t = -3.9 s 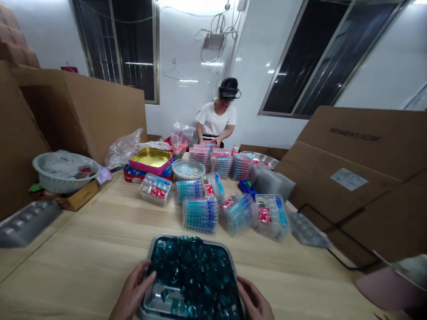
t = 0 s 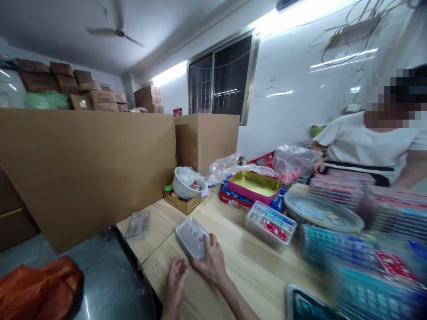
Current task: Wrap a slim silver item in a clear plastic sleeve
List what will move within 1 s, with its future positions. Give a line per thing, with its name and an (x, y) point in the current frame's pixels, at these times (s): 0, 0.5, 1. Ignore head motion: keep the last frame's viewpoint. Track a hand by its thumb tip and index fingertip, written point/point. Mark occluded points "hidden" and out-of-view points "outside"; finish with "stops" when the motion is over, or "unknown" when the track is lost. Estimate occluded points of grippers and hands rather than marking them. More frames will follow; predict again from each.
stack of clear plastic blister trays: (193, 238) (209, 293) (228, 316)
left hand: (186, 267)/(179, 259) (178, 269)/(180, 263) outside/(203, 315)
right hand: (197, 261)/(203, 237) (243, 290)/(235, 262) outside/(239, 288)

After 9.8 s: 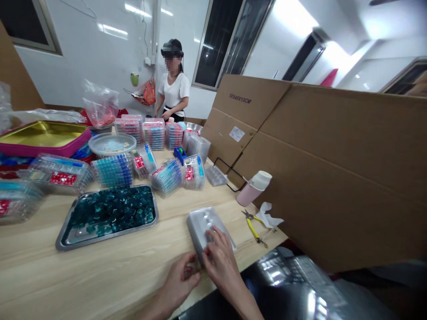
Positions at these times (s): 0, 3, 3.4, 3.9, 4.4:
stack of clear plastic blister trays: (209, 232) hidden hidden hidden outside

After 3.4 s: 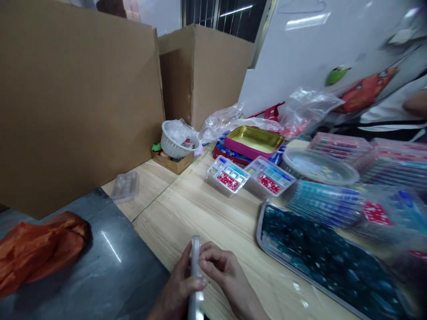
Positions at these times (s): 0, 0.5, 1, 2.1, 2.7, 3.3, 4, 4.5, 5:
stack of clear plastic blister trays: (195, 277) (194, 276) (199, 276) (196, 276) (186, 268) (182, 264) (171, 254) (168, 252) (158, 245)
left hand: (207, 280)/(207, 242) (203, 275)/(208, 249) (207, 277)/(205, 240) (206, 277)/(210, 248) (192, 265)/(190, 233) (189, 259)/(193, 237) (179, 248)/(179, 224) (175, 241)/(178, 229) (164, 234)/(159, 215)
right hand: (199, 260)/(198, 269) (201, 258)/(203, 269) (223, 261)/(231, 276) (201, 258)/(203, 271) (197, 245)/(199, 255) (187, 246)/(189, 255) (171, 237)/(173, 243) (176, 234)/(179, 238) (166, 221)/(168, 228)

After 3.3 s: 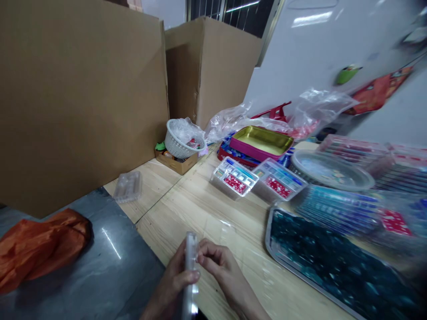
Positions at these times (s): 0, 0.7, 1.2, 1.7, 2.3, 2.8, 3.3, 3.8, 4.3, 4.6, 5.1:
stack of clear plastic blister trays: (190, 276) (178, 263) (174, 261) (163, 252) (167, 256) (169, 253) (181, 258) (191, 256) (208, 278) (225, 302) (230, 315)
left hand: (199, 271)/(201, 244) (186, 256)/(184, 228) (182, 249)/(184, 234) (170, 240)/(163, 218) (177, 244)/(176, 225) (177, 242)/(173, 222) (190, 248)/(190, 228) (199, 249)/(192, 224) (219, 266)/(213, 237) (240, 293)/(228, 253) (250, 317)/(225, 263)
right hand: (196, 256)/(198, 266) (179, 246)/(180, 252) (183, 242)/(186, 246) (172, 227)/(174, 234) (167, 240)/(171, 245) (202, 214)/(204, 221) (182, 240)/(184, 246) (220, 225)/(222, 231) (212, 261)/(209, 265) (228, 281)/(228, 285) (267, 262)/(265, 264)

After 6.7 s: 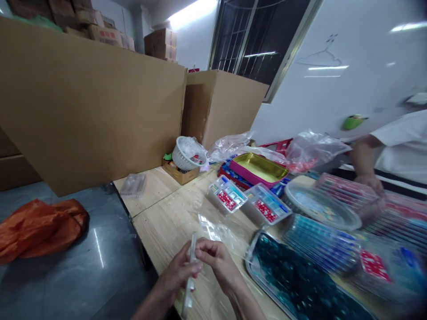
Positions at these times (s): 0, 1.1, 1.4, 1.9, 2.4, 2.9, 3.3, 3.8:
stack of clear plastic blister trays: (190, 274) (191, 275) (191, 276) (188, 264) (193, 267) (187, 232) (190, 228) (172, 214)
single clear plastic blister tray: hidden hidden hidden hidden hidden (211, 236) (227, 234) hidden
left hand: (202, 264)/(201, 244) (202, 260)/(202, 244) (202, 260)/(200, 244) (195, 254)/(193, 238) (199, 260)/(202, 244) (193, 220)/(194, 214) (195, 221)/(193, 216) (179, 208)/(173, 202)
right hand: (195, 251)/(193, 257) (196, 248)/(195, 252) (196, 250)/(196, 255) (215, 231)/(216, 235) (203, 247)/(202, 251) (214, 219)/(214, 223) (201, 241)/(200, 239) (209, 251)/(205, 246)

